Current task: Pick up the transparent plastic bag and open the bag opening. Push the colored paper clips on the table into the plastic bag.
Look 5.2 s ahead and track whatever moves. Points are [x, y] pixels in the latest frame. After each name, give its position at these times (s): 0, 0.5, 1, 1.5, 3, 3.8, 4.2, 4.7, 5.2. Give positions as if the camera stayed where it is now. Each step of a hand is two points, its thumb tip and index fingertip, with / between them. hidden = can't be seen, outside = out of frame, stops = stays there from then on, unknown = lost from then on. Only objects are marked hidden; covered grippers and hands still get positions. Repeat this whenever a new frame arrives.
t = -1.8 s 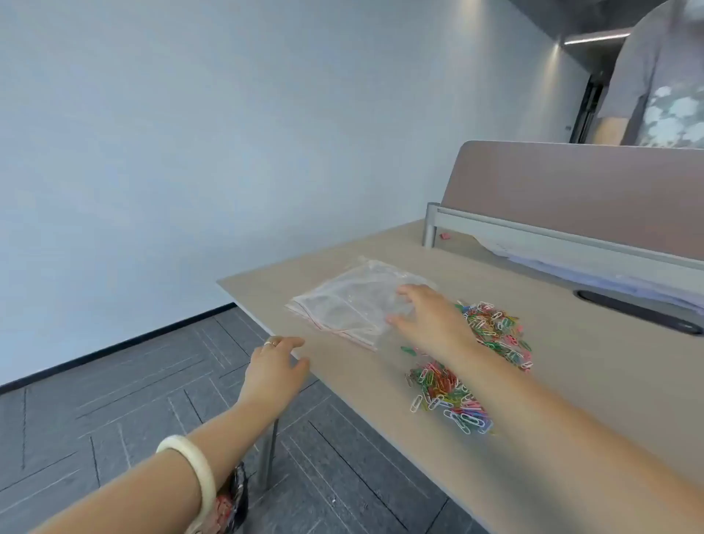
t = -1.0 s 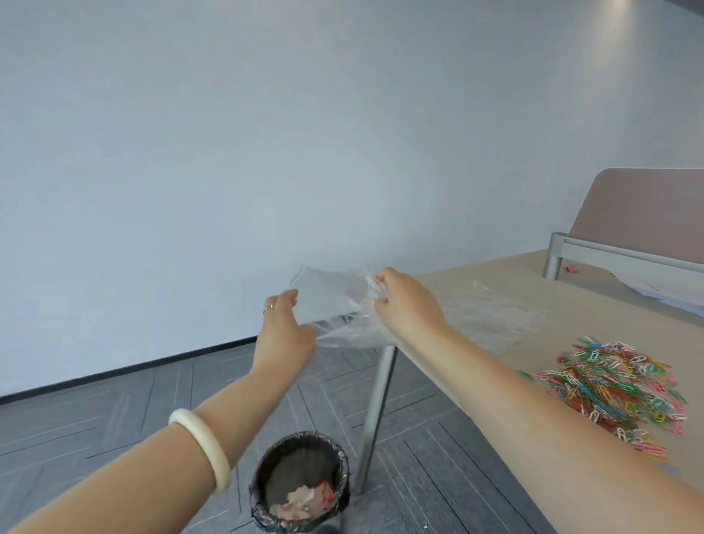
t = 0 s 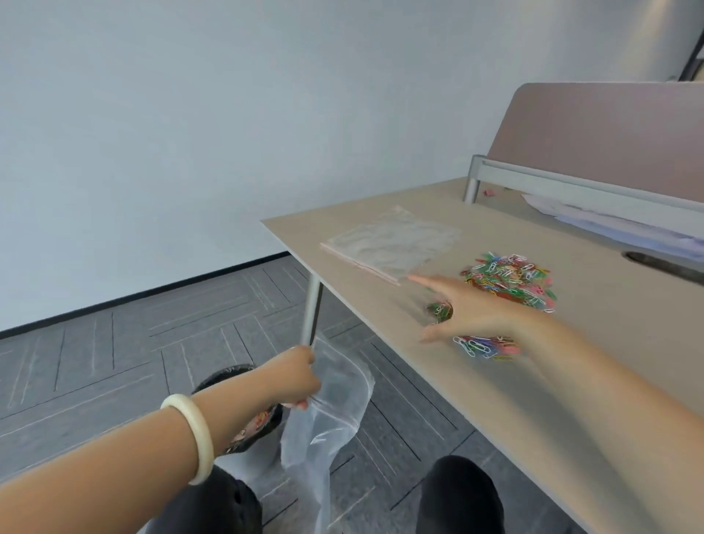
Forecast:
transparent zip plastic bag: [324, 424] [391, 415] [371, 421] [369, 418] [373, 413] [377, 414] [381, 415] [375, 413] [381, 411]
left hand: [306, 379]/[317, 367] [359, 371]/[358, 349] [370, 352]/[374, 333] [368, 352]/[364, 329] [373, 356]/[361, 326] [372, 360]/[366, 329] [376, 360]/[369, 329] [372, 359]/[365, 326] [377, 356]/[370, 325]
right hand: [414, 339]/[407, 273] [427, 342]/[412, 302] [429, 345]/[408, 302] [413, 337]/[394, 306] [400, 338]/[379, 306] [420, 330]/[403, 295] [416, 342]/[398, 314] [448, 353]/[430, 312] [399, 346]/[382, 333]

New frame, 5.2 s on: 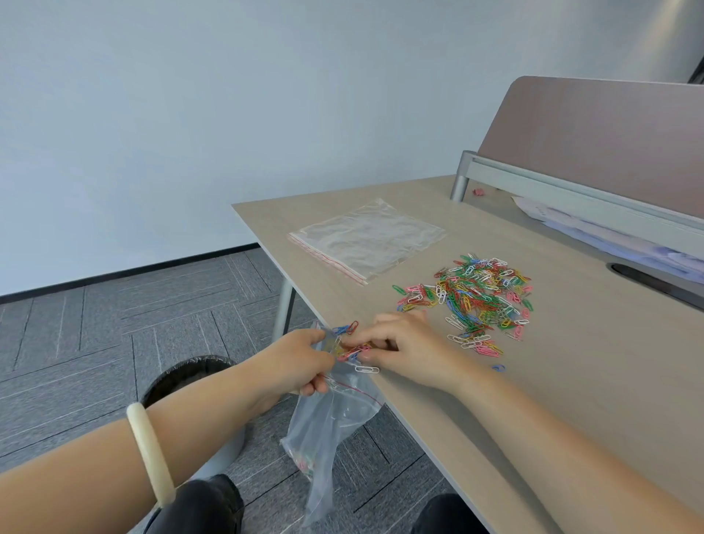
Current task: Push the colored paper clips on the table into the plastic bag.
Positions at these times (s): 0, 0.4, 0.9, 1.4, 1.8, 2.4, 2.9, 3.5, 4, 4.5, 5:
transparent zip plastic bag: [327, 423] [322, 420] [324, 426] [326, 430] [326, 435] [327, 437] [331, 437] [323, 425] [320, 419] stops
left hand: [329, 362]/[328, 326] [323, 361]/[325, 324] [324, 363]/[327, 325] [325, 367]/[328, 328] [329, 371]/[331, 331] [329, 373]/[332, 333] [331, 372]/[335, 332] [322, 362]/[325, 323] [318, 357]/[322, 320] [321, 353]/[322, 318] [316, 356]/[319, 318]
right hand: [353, 352]/[337, 336] [361, 352]/[348, 310] [390, 345]/[381, 325] [385, 348]/[378, 330] [347, 353]/[345, 348] [378, 333]/[383, 298] [424, 334]/[423, 304] [383, 318]/[384, 277] [364, 339]/[343, 299] [357, 350]/[336, 321] [369, 328]/[377, 286]

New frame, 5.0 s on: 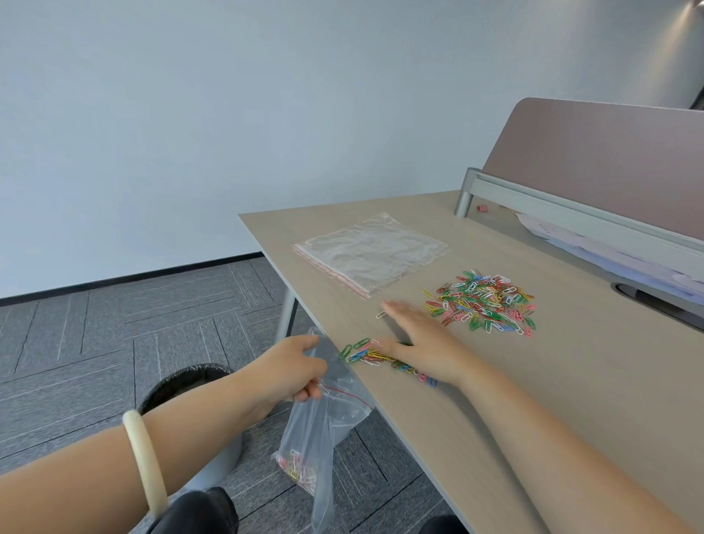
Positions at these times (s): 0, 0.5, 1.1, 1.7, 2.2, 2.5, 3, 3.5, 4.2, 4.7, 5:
transparent zip plastic bag: [317, 432] [319, 439] [319, 433] [321, 434] [319, 433] [319, 436] [321, 437] [316, 431] [329, 421] [322, 432] [322, 428]
right hand: [371, 342]/[380, 300] [407, 332]/[396, 301] [362, 354]/[354, 304] [361, 348]/[347, 331] [350, 357]/[341, 351] [391, 361]/[378, 338] [357, 342]/[343, 325] [417, 329]/[443, 282] [406, 320]/[398, 310] [380, 368]/[373, 311] [353, 364]/[337, 317]

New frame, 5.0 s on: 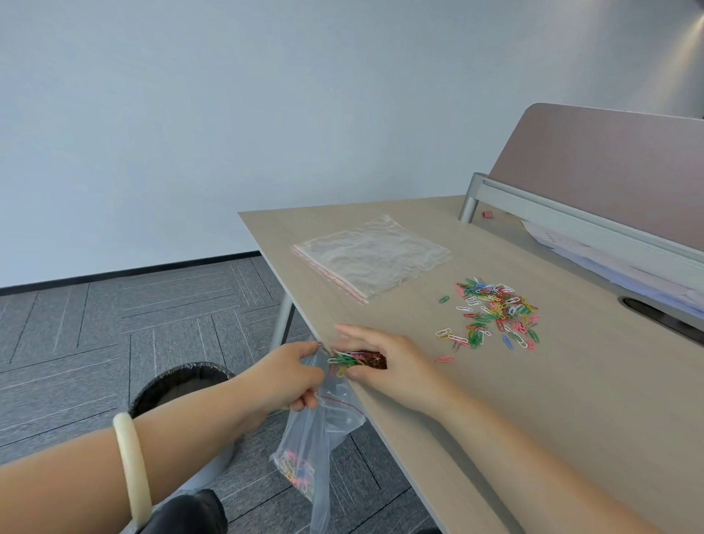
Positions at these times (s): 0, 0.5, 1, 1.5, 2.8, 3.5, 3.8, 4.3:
transparent zip plastic bag: [311, 438] [313, 446] [310, 446] [314, 446] [319, 443] [320, 452] stops
pile of colored paper clips: [484, 317] [486, 318] [494, 309] [489, 315] [484, 296] [409, 347] [386, 351] [371, 367]
left hand: [316, 377]/[325, 337] [320, 379]/[329, 342] [313, 379]/[322, 339] [319, 377]/[324, 338] [320, 379]/[332, 339] [318, 386]/[326, 344] [319, 384]/[324, 343] [325, 378]/[343, 347]
right hand: [346, 373]/[332, 322] [360, 370]/[353, 340] [416, 356]/[411, 324] [347, 367]/[334, 350] [451, 303]/[481, 278] [396, 355]/[383, 341] [368, 378]/[367, 314] [360, 371]/[341, 317]

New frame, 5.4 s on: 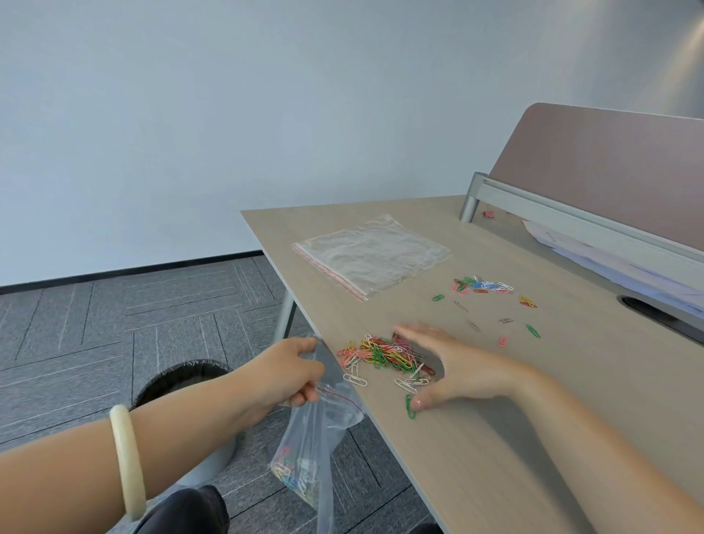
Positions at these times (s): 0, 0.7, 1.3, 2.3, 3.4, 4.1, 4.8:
transparent zip plastic bag: [311, 443] [314, 439] [315, 444] [314, 449] [321, 427] [323, 443] [311, 447]
pile of colored paper clips: [385, 358] [371, 368] [354, 374] [480, 287] [467, 289] [389, 344] [387, 359]
left hand: [315, 373]/[322, 336] [319, 370]/[335, 336] [321, 375]/[341, 342] [318, 381]/[329, 345] [317, 375]/[339, 342] [320, 387]/[341, 352] [315, 391]/[331, 348]
right hand: [406, 405]/[391, 327] [378, 350]/[370, 309] [349, 364]/[332, 346] [417, 346]/[423, 317] [453, 275]/[468, 269] [392, 326]/[369, 334] [382, 330]/[365, 318]

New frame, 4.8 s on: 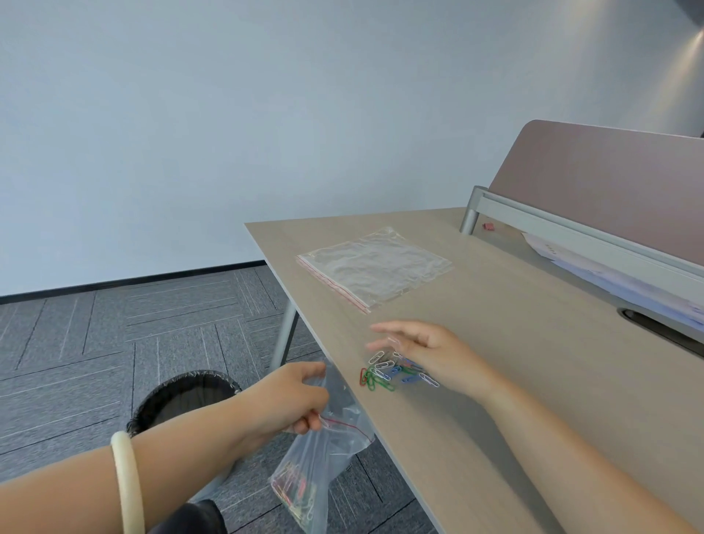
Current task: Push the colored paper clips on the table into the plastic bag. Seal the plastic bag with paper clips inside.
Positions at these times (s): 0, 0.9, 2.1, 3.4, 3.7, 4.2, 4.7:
transparent zip plastic bag: [315, 460] [316, 459] [322, 465] [325, 469] [319, 470] [290, 471] [290, 348]
pile of colored paper clips: [391, 372] [384, 377] [386, 380] [302, 501] [294, 502] [239, 518] [201, 440]
left hand: [319, 403]/[334, 360] [322, 400]/[334, 361] [327, 404]/[342, 365] [329, 408]/[353, 369] [321, 411]/[345, 369] [264, 411]/[321, 372] [185, 299]/[190, 330]
right hand: [385, 342]/[368, 330] [389, 396]/[377, 354] [411, 384]/[404, 345] [368, 408]/[356, 382] [373, 374]/[367, 367] [311, 399]/[306, 338] [383, 195]/[379, 200]

